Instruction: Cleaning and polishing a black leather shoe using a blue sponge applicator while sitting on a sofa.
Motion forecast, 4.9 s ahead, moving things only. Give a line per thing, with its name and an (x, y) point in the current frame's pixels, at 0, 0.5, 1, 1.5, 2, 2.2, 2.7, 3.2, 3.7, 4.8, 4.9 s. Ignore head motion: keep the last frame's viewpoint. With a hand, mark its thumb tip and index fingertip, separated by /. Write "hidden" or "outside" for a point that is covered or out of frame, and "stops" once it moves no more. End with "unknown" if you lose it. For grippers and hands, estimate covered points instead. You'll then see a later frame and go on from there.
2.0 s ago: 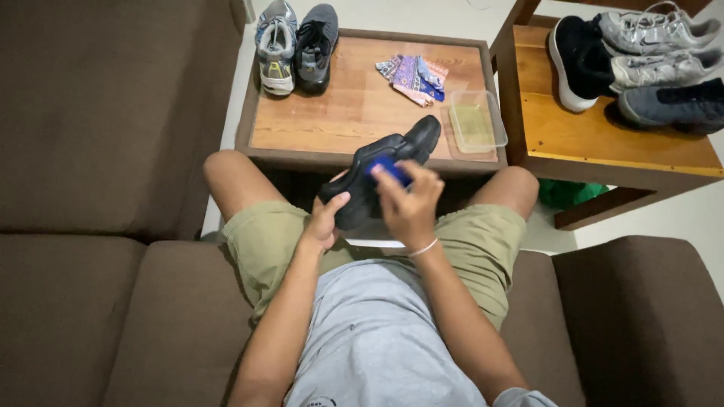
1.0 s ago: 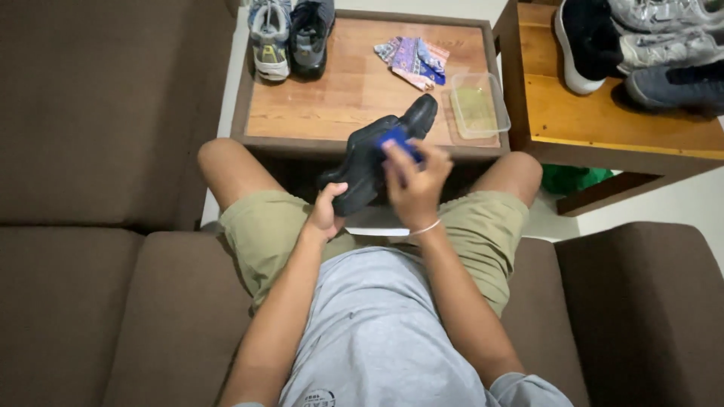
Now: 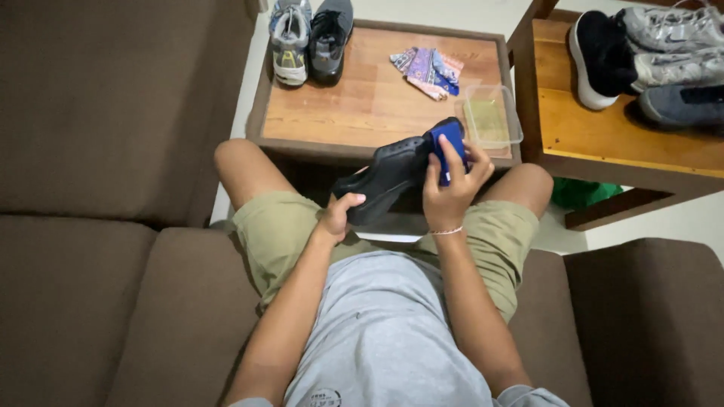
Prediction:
blue sponge applicator: (448, 148) (443, 154) (412, 172) (387, 179) (395, 172) (438, 141) (429, 147) (422, 156) (409, 171) (406, 164) (438, 145)
right hand: (434, 154)/(440, 137) (430, 161)/(437, 144) (398, 182)/(402, 166) (377, 192)/(376, 176) (387, 186)/(384, 171) (424, 150)/(431, 132) (417, 155)/(422, 137) (412, 164)/(415, 147) (398, 180)/(403, 164) (397, 173)/(398, 158) (425, 153)/(431, 136)

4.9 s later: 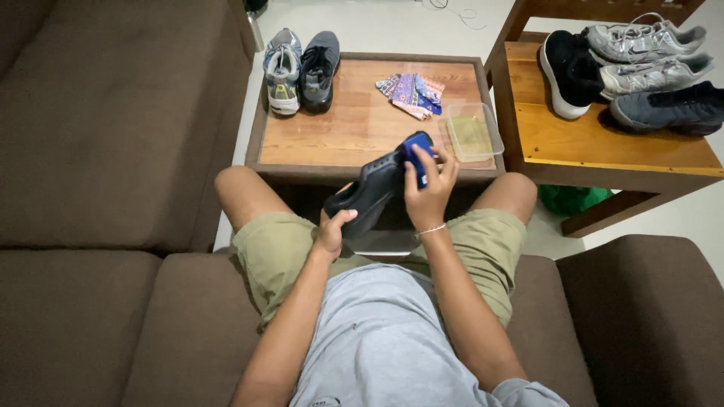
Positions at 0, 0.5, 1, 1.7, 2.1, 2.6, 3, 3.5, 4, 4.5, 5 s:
blue sponge applicator: (420, 156) (421, 160) (400, 171) (413, 159) (415, 155) (441, 133) (474, 119) (470, 119) (403, 163) (397, 167) (379, 191)
left hand: (359, 210)/(355, 190) (361, 211)/(356, 187) (359, 210)/(357, 190) (363, 216)/(355, 181) (373, 224)/(370, 191) (374, 224)/(372, 194) (361, 211)/(354, 184) (363, 216)/(354, 185) (344, 198)/(347, 185) (345, 193)/(350, 186) (347, 189)/(356, 189)
right hand: (409, 164)/(412, 148) (410, 166)/(414, 150) (392, 180)/(393, 164) (404, 167)/(404, 150) (408, 166)/(406, 152) (435, 147)/(433, 129) (473, 126)/(480, 110) (464, 123)/(474, 111) (396, 173)/(399, 156) (391, 178)/(391, 160) (377, 202)/(373, 185)

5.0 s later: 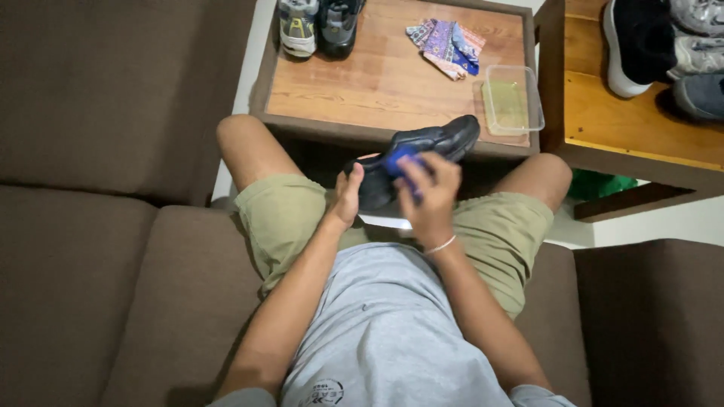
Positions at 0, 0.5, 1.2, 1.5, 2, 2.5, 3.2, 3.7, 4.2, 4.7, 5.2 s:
black leather shoe: (409, 153) (407, 168) (404, 158) stops
blue sponge applicator: (405, 167) (437, 162) (463, 139) (442, 138) (447, 138) (455, 141) (447, 140) (466, 129) (511, 87) (513, 85) (450, 152)
left hand: (368, 160)/(376, 158) (373, 177)/(381, 159) (365, 178)/(369, 154) (362, 177)/(366, 153) (359, 175)/(364, 154) (359, 174)/(363, 153) (361, 175)/(365, 154) (361, 176)/(366, 153) (359, 179)/(366, 158) (363, 177)/(370, 156) (364, 175)/(368, 153)
right hand: (400, 178)/(400, 160) (428, 171)/(434, 152) (451, 144)/(463, 128) (432, 145)/(440, 128) (437, 146)/(444, 129) (444, 144)/(455, 126) (435, 145)/(445, 129) (453, 136)/(464, 119) (507, 93)/(519, 77) (507, 89)/(520, 70) (440, 158)/(452, 138)

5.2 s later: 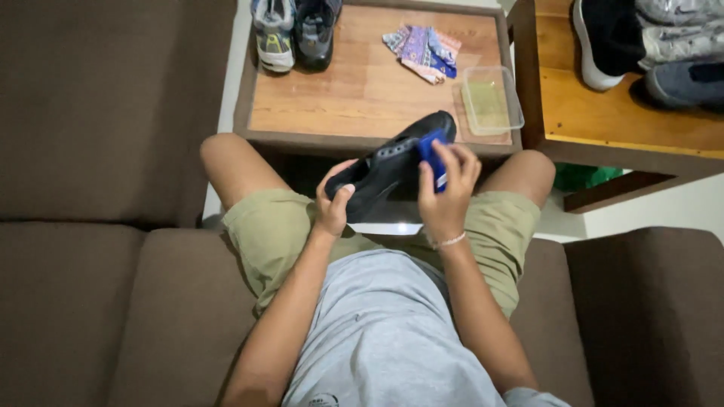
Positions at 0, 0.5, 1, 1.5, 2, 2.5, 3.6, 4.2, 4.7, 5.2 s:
black leather shoe: (389, 164) (384, 163) (384, 162) (383, 154) (378, 156) (377, 155) (379, 152) (382, 161) (379, 157) (389, 157)
blue sponge applicator: (434, 156) (405, 174) (400, 175) (391, 174) (396, 166) (425, 145) (383, 176) (415, 145) (432, 138) (435, 125)
left hand: (352, 184)/(355, 162) (350, 183)/(353, 161) (347, 183)/(352, 162) (345, 181)/(348, 159) (342, 180)/(344, 159) (344, 180)/(347, 158) (340, 176)/(345, 156) (348, 182)/(351, 160) (350, 190)/(349, 161) (369, 210)/(364, 176)
right hand: (425, 163)/(435, 142) (397, 183)/(402, 163) (393, 185)/(398, 164) (384, 186)/(388, 166) (389, 179)/(394, 158) (414, 153)/(424, 134) (377, 189)/(378, 169) (404, 152)/(412, 132) (421, 142)/(432, 122) (426, 136)/(429, 112)

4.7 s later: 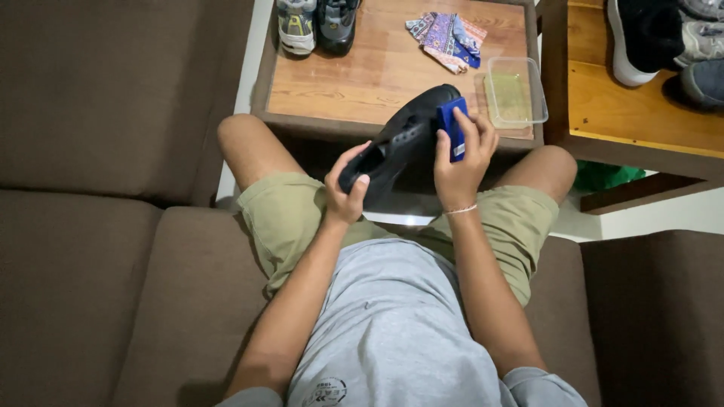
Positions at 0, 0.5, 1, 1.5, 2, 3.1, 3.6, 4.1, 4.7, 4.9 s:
black leather shoe: (398, 144) (408, 143) (411, 153) (420, 147) (417, 144) (398, 145) (404, 146) (396, 147) (393, 148) (395, 141)
blue sponge applicator: (454, 127) (457, 113) (443, 117) (490, 99) (484, 122) (408, 153) (394, 167) (414, 152) (427, 145) (392, 170)
left hand: (367, 176)/(367, 146) (385, 196)/(383, 161) (390, 198)/(392, 167) (386, 196)/(389, 166) (375, 186)/(381, 158) (358, 167)/(365, 148) (362, 168)/(371, 150) (358, 166)/(367, 149) (358, 166)/(367, 149) (352, 163)/(362, 147)
right hand: (442, 131)/(455, 110) (447, 124)/(452, 100) (437, 132)/(432, 112) (479, 108)/(486, 84) (470, 127)/(485, 106) (401, 165)/(403, 146) (390, 179)/(387, 164) (405, 164)/(409, 145) (416, 155)/(424, 135) (387, 183)/(387, 164)

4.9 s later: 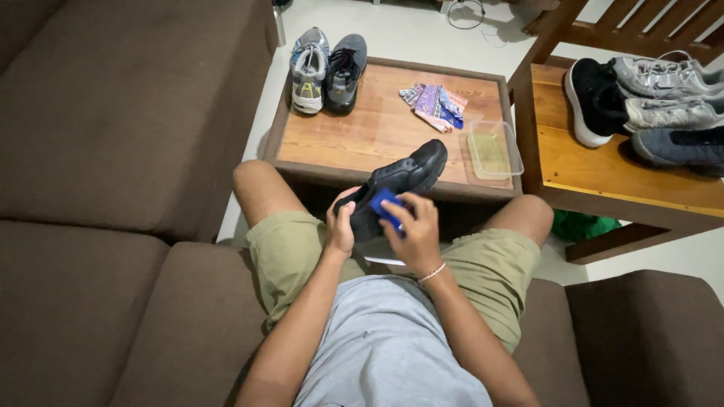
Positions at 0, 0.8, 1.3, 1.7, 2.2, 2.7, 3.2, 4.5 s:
blue sponge applicator: (389, 208) (414, 198) (430, 186) (405, 202) (514, 144) (505, 143) (502, 143) (425, 186)
left hand: (353, 203)/(362, 189) (356, 204)/(365, 190) (357, 206)/(364, 191) (353, 202)/(361, 189) (344, 202)/(349, 189) (344, 203)/(350, 189) (341, 205)/(347, 193) (353, 206)/(364, 193)
right hand: (384, 220)/(384, 202) (405, 207)/(411, 190) (419, 195)/(427, 178) (397, 213)/(401, 196) (503, 150)/(517, 136) (494, 149)/(509, 137) (492, 149)/(507, 137) (418, 195)/(423, 178)

